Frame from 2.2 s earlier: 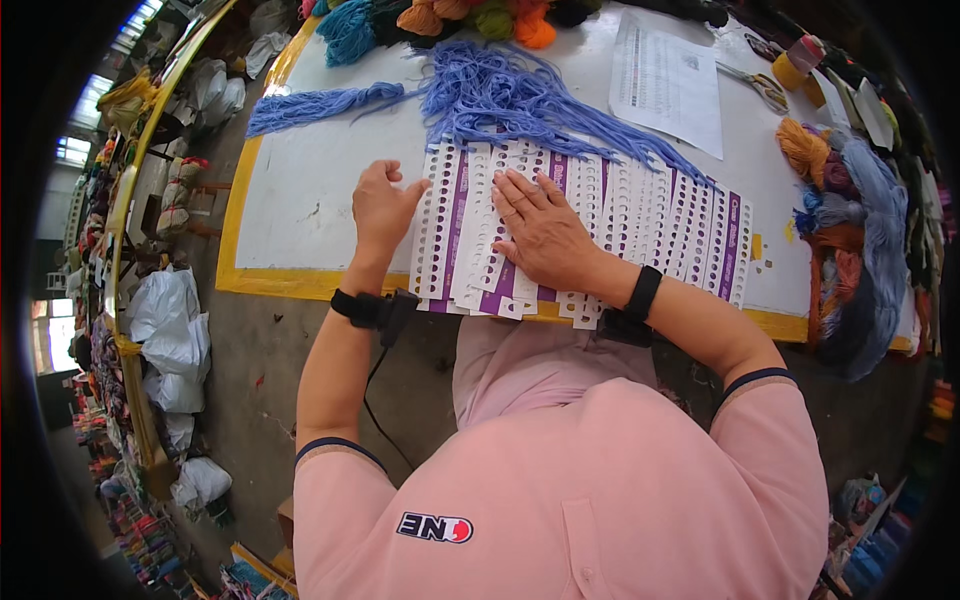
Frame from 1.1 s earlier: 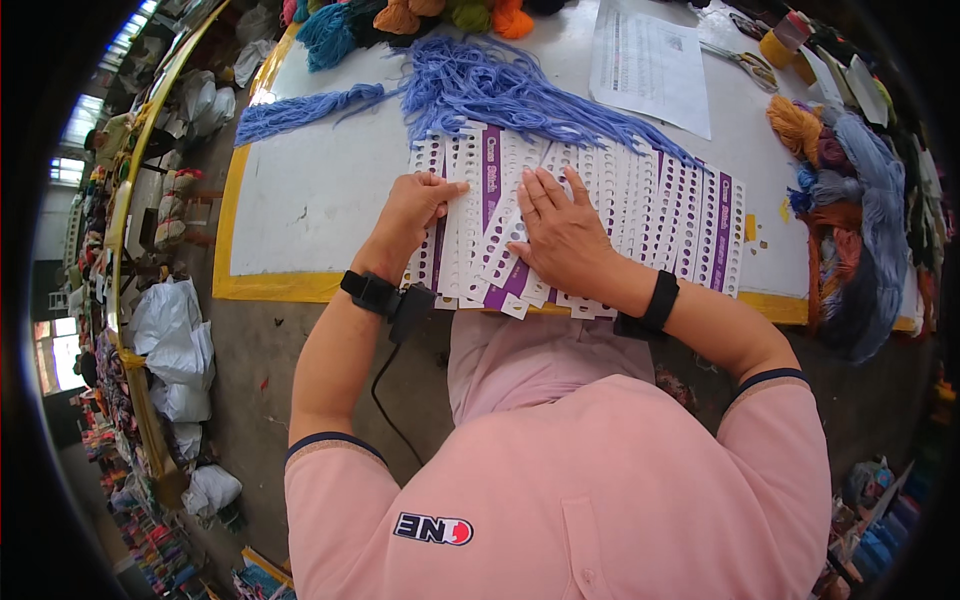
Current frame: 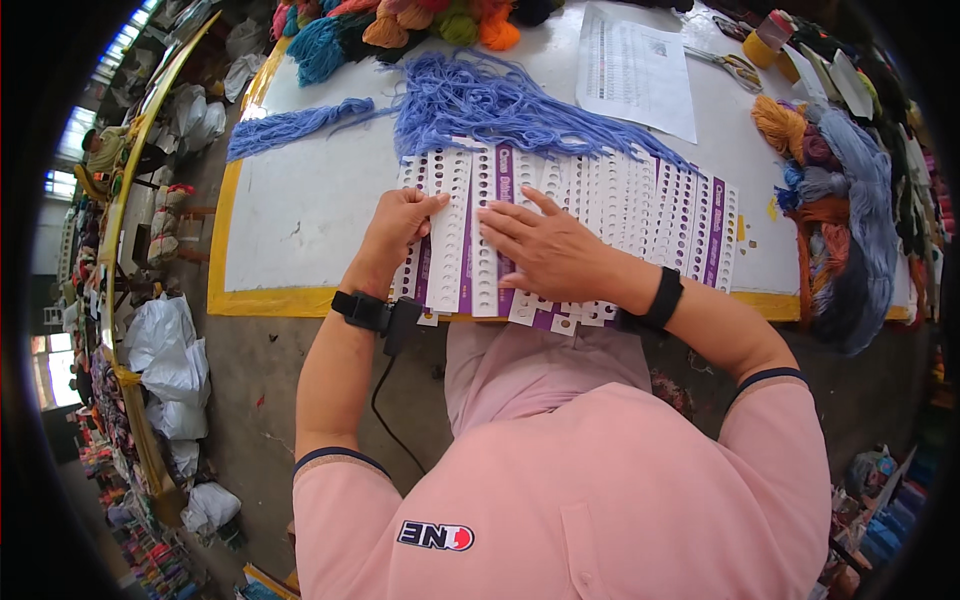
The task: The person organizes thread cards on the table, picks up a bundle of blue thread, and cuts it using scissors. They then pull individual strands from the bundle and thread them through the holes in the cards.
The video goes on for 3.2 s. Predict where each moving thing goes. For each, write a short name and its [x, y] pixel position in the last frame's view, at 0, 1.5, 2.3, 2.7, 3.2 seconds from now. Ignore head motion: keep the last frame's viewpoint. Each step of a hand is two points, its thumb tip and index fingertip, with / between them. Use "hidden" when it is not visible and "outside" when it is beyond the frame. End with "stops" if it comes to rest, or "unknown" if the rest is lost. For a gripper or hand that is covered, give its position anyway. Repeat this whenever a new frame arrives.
white and purple punched thread cards: [566, 235] [599, 241] stops
left hand: [446, 197]/[435, 209] [387, 155]/[386, 156] [445, 105]/[447, 107] [562, 180]/[561, 181] [571, 194]/[570, 195]
right hand: [505, 276]/[482, 224] [753, 221]/[758, 196] [891, 187]/[895, 194] [893, 147]/[888, 143] [863, 156]/[853, 151]

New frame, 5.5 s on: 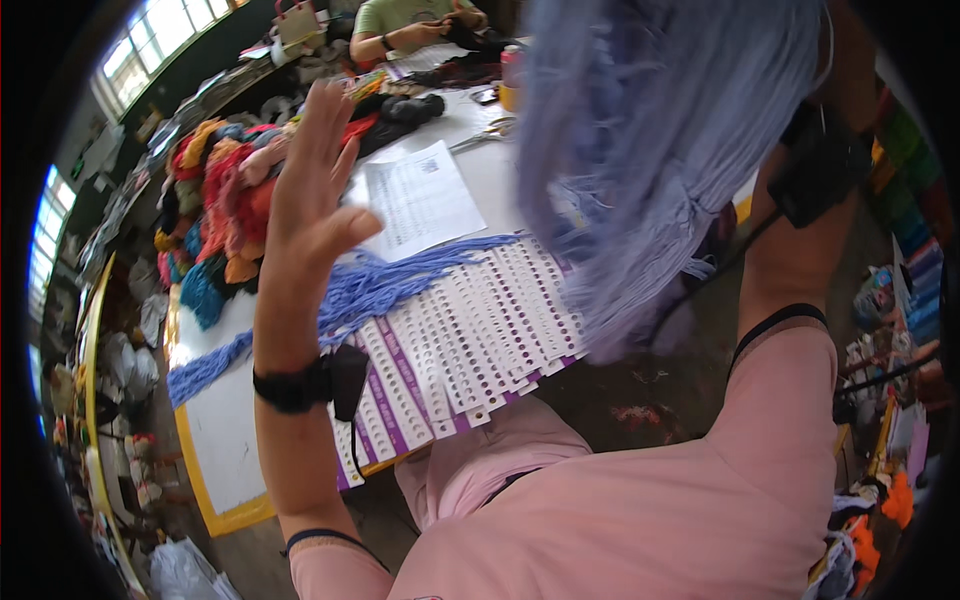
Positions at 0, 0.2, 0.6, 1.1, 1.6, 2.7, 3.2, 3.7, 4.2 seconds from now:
large light blue thread skein: hidden [377, 168] [294, 295] [323, 355] [334, 354] [227, 354] [146, 455] [234, 431] [265, 376]
left hand: [380, 217]/[327, 90] [297, 247]/[303, 165] [188, 356]/[199, 332] [203, 385]/[209, 370] [339, 333]/[372, 340] [137, 337]/[157, 313] unknown

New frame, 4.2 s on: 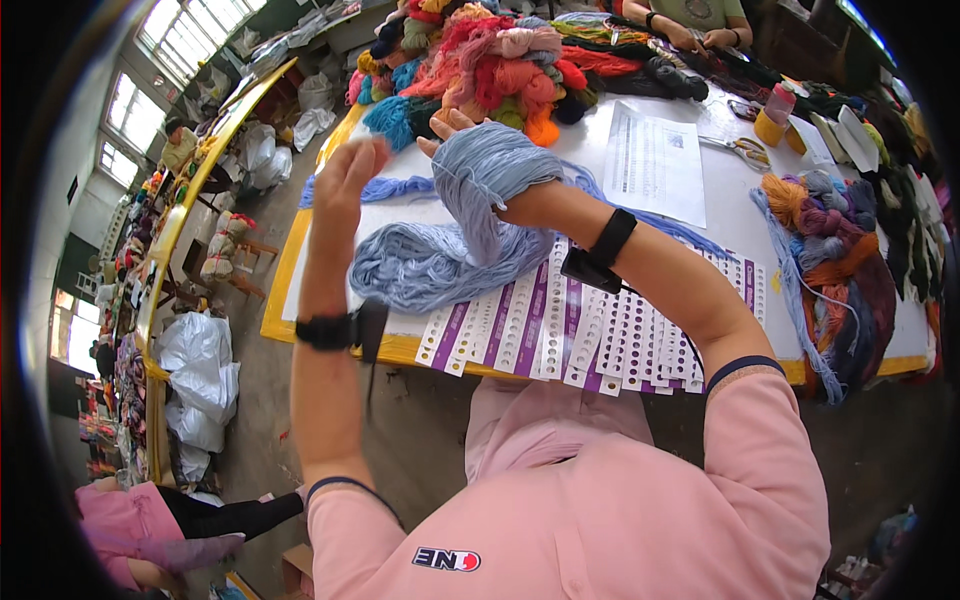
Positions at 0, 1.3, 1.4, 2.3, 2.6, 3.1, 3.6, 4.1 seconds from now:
large light blue thread skein: [458, 225] [532, 217] [530, 218] [480, 261] [476, 262] [475, 269] stops
large metal scissors: [741, 148] [750, 168] [787, 160] [564, 299] [555, 310] [549, 322] [546, 322] [543, 329]
left hand: [366, 146]/[386, 147] [495, 227]/[500, 236] [501, 231]/[496, 252] [490, 273]/[494, 299] [503, 280]/[510, 291] [514, 305]/[520, 310] [522, 331]/[520, 340] [528, 356]/[527, 350]
right hand: [453, 177]/[423, 142] [757, 172]/[754, 164] [778, 155]/[777, 141] [550, 310]/[582, 332] [549, 324]/[572, 335] [542, 346]/[570, 344] [538, 355]/[555, 341] [536, 355]/[556, 346]

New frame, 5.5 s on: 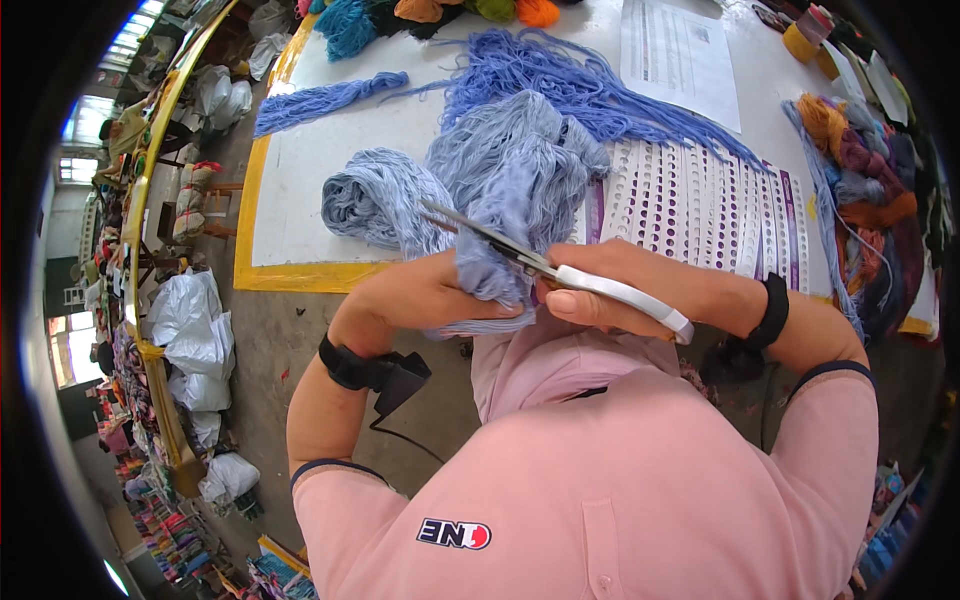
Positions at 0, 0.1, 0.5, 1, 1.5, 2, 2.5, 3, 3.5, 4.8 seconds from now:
large light blue thread skein: [468, 195] [470, 195] [471, 194] [460, 196] [483, 149] [480, 167] [481, 173] [489, 172] [489, 173] [469, 185]
large metal scissors: [552, 271] [549, 271] [547, 257] [567, 141] [684, 92] [661, 204] [627, 233] [630, 228] [608, 193] [511, 124]
left hand: [515, 311]/[528, 290] [513, 310]/[525, 287] [510, 309]/[527, 284] [423, 130]/[482, 128] [510, 223]/[599, 228] [437, 96]/[480, 76] [440, 105]/[483, 84] [457, 101]/[499, 81] [474, 108]/[508, 97] [410, 93]/[449, 78]
right hand: [553, 306]/[572, 306] [546, 308]/[567, 296] [541, 289]/[573, 299] [536, 195]/[531, 159] [652, 79]/[633, 75] [658, 243]/[664, 232] [621, 270]/[636, 254] [623, 262]/[633, 249] [595, 231]/[611, 223] [517, 164]/[509, 98]

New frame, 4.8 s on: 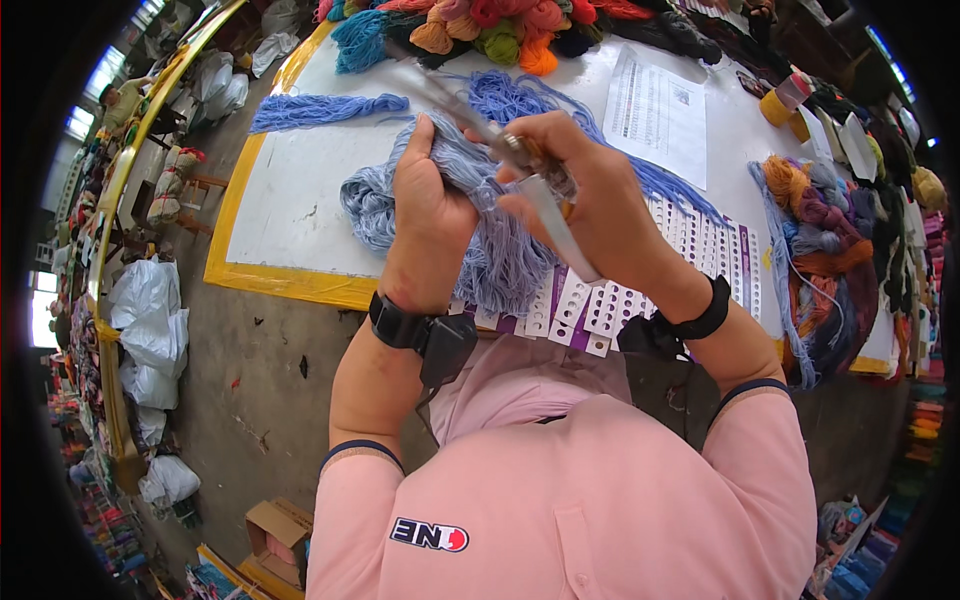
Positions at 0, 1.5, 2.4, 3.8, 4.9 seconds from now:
large light blue thread skein: [458, 210] [474, 182] [531, 156] [477, 189] [512, 182]
large metal scissors: [513, 157] [699, 173] [697, 109] [572, 232] [564, 90]
left hand: [421, 116]/[458, 109] [269, 131]/[344, 82] [493, 191]/[472, 126] [345, 97]/[454, 85] [333, 138]/[395, 127]
right hand: [512, 194]/[516, 135] [672, 213]/[674, 160] [665, 147]/[648, 91] [558, 264]/[581, 256] [545, 144]/[535, 121]

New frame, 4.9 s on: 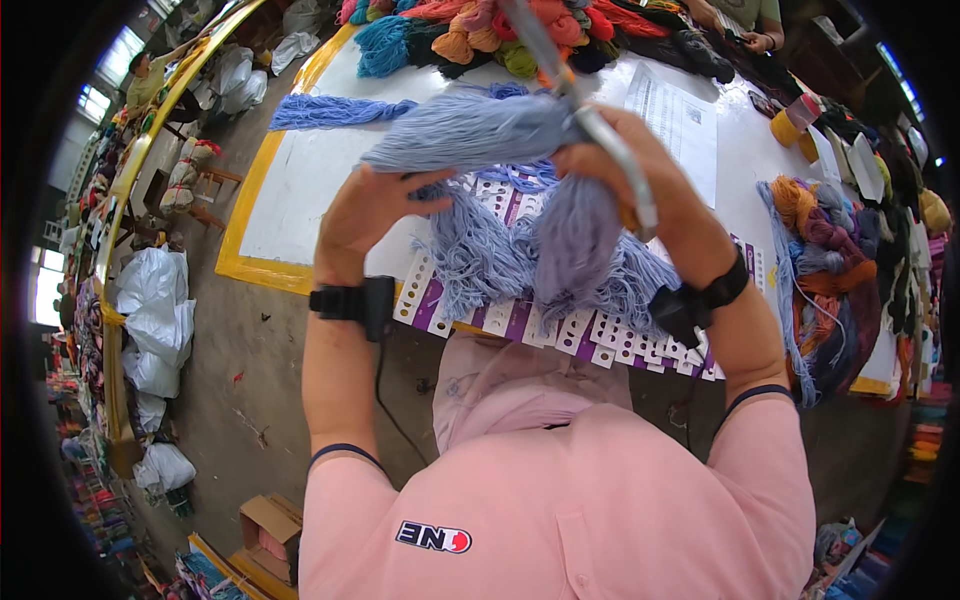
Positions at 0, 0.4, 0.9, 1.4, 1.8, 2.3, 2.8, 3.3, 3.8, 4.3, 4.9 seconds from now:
large light blue thread skein: [525, 195] [545, 215] [516, 205] [501, 224] [497, 227] [501, 230] [504, 230] [510, 233] [532, 239] [540, 250] [524, 235]
large metal scissors: [578, 108] [581, 115] [649, 224] [602, 213] [566, 256] [566, 255] [566, 251] [590, 254] [580, 210] [718, 148] hidden
left hand: [353, 144]/[413, 136] [534, 159]/[582, 190] [344, 116]/[415, 92] [406, 124]/[447, 97] [481, 188]/[498, 146] [487, 193]/[511, 153] [490, 193]/[514, 155] [491, 205]/[520, 165] [514, 209]/[541, 172] [401, 182]/[394, 133] [479, 184]/[459, 126]
right hand: [558, 160]/[549, 137] [566, 160]/[562, 141] [652, 254]/[642, 213] [585, 252]/[587, 218] [563, 292]/[581, 288] [556, 283]/[580, 285] [558, 284]/[581, 282] [585, 281]/[602, 286] [574, 242]/[582, 256] [718, 163]/[725, 156] [690, 133]/[690, 114]

